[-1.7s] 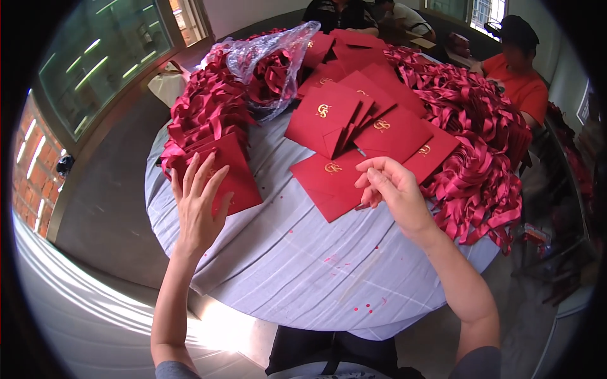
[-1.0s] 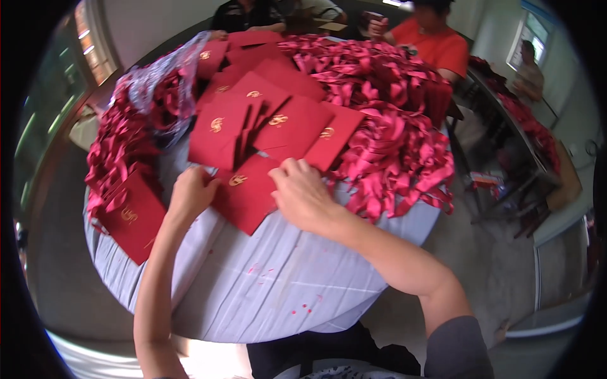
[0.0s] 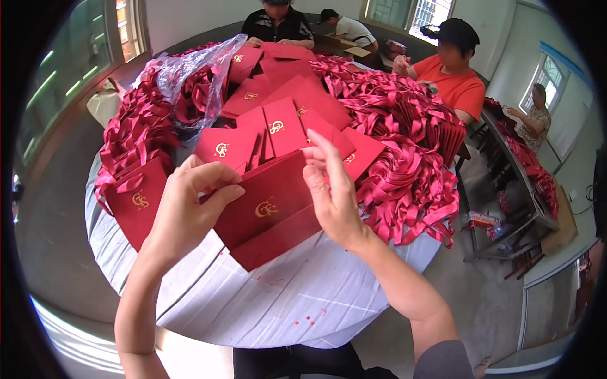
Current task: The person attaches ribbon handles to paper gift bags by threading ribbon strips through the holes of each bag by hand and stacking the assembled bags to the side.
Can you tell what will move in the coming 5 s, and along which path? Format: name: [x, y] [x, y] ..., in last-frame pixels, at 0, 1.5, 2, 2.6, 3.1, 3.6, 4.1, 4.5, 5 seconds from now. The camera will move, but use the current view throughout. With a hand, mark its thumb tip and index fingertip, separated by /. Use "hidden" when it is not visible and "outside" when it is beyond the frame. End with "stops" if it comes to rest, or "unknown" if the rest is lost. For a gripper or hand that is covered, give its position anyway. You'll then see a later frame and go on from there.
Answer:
red paper gift bag with gold logo: [270, 208] [258, 217] [250, 210] [276, 208] [274, 212] [269, 209] [255, 195] [241, 190] [249, 188]
pink satin ribbon strip: hidden hidden hidden hidden hidden [386, 202] [333, 224] [313, 234] [307, 226]
left hand: [236, 193]/[234, 186] [207, 218]/[212, 210] [197, 222]/[202, 214] [224, 198]/[223, 192] [233, 198]/[235, 196] [227, 191]/[228, 189] [212, 181]/[214, 180] [206, 179]/[207, 176] [210, 179]/[220, 176]
right hand: [306, 168]/[313, 135] [270, 209]/[286, 198] [270, 210]/[273, 194] [425, 205]/[419, 193] [411, 226]/[412, 219] [395, 194]/[396, 183] [359, 205]/[361, 202] [314, 243]/[313, 231] [305, 213]/[300, 206]

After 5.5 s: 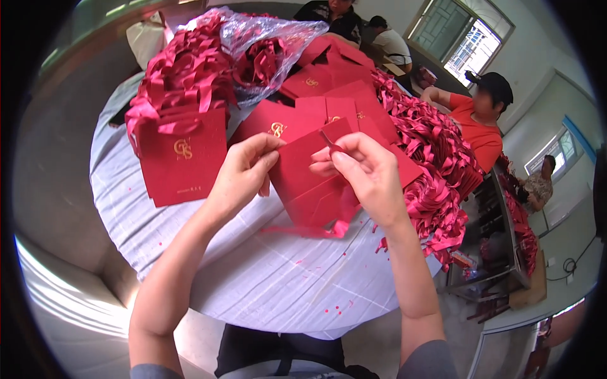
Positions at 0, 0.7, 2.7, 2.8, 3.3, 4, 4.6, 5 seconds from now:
red paper gift bag with gold logo: [311, 182] [323, 170] [332, 214] [328, 213] [325, 205] [339, 201] [323, 201] [302, 177]
pink satin ribbon strip: [337, 226] [313, 247] [338, 243] [342, 240] [337, 234] [337, 232] [342, 232] [322, 159]
left hand: [276, 153]/[286, 152] [288, 166]/[291, 154] [311, 199]/[308, 184] [312, 202]/[306, 188] [321, 209]/[325, 195] [318, 194]/[321, 179] [310, 176]/[319, 162] [275, 139]/[277, 130]
right hand: [335, 153]/[329, 152] [303, 172]/[305, 184] [326, 186]/[329, 185] [326, 190]/[330, 196] [336, 193]/[340, 195] [314, 95]/[314, 105] [343, 105]/[356, 113] [327, 163]/[325, 172]

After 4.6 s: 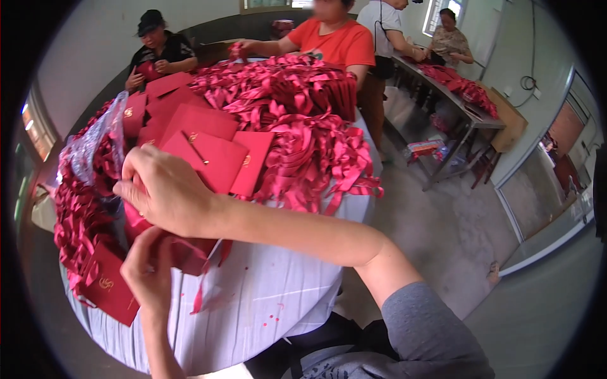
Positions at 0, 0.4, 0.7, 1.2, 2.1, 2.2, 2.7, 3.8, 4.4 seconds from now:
red paper gift bag with gold logo: [188, 250] [179, 233] [185, 239] [196, 242] [204, 247] [202, 245] [190, 239] [198, 209] [196, 206]
pink satin ribbon strip: [204, 270] [159, 224] [172, 213] [176, 194] [200, 230] [199, 229] [189, 229] [223, 243] [225, 246]
left hand: [164, 242]/[159, 228] [137, 229]/[135, 221] [143, 231]/[143, 228] [154, 218]/[154, 214] [179, 216]/[178, 213] [177, 212]/[178, 208] [175, 209]/[179, 200] [186, 214]/[188, 199] [189, 213]/[190, 206]
right hand: [120, 191]/[136, 181] [163, 224]/[172, 229] [191, 198]/[192, 208] [198, 161]/[187, 163] [194, 206]/[199, 214] [195, 207]/[200, 212] [196, 208]/[203, 207] [204, 201]/[207, 210] [202, 204]/[199, 213]

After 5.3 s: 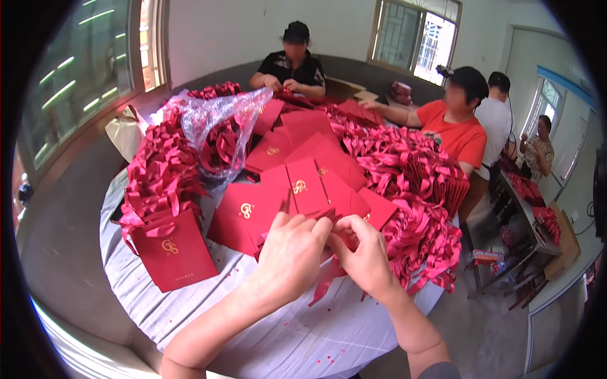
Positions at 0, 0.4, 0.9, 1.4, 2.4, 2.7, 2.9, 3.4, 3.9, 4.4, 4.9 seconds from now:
red paper gift bag with gold logo: [327, 242] [332, 254] [338, 266] [327, 262] [325, 267] [323, 269] [325, 271] [326, 267] [318, 262] [311, 285] [299, 314]
pink satin ribbon strip: [329, 277] [330, 277] [346, 278] [337, 272] [321, 210] [324, 215] [329, 221] [332, 216] [333, 219] [308, 256] [292, 282]
left hand: [321, 239]/[324, 231] [321, 244]/[325, 231] [330, 263]/[339, 245] [317, 248]/[323, 234] [315, 249]/[319, 237] [313, 253]/[318, 239] [314, 253]/[318, 240] [315, 253]/[316, 241] [301, 242]/[315, 229] [271, 241]/[275, 259] [270, 264]/[265, 266]
right hand: [327, 237]/[334, 228] [334, 247]/[335, 233] [341, 250]/[335, 249] [324, 231]/[324, 233] [326, 169]/[321, 168] [339, 187]/[324, 210] [325, 229]/[316, 237] [334, 208]/[325, 218] [327, 212]/[323, 217] [319, 222]/[320, 228] [299, 256]/[305, 259]

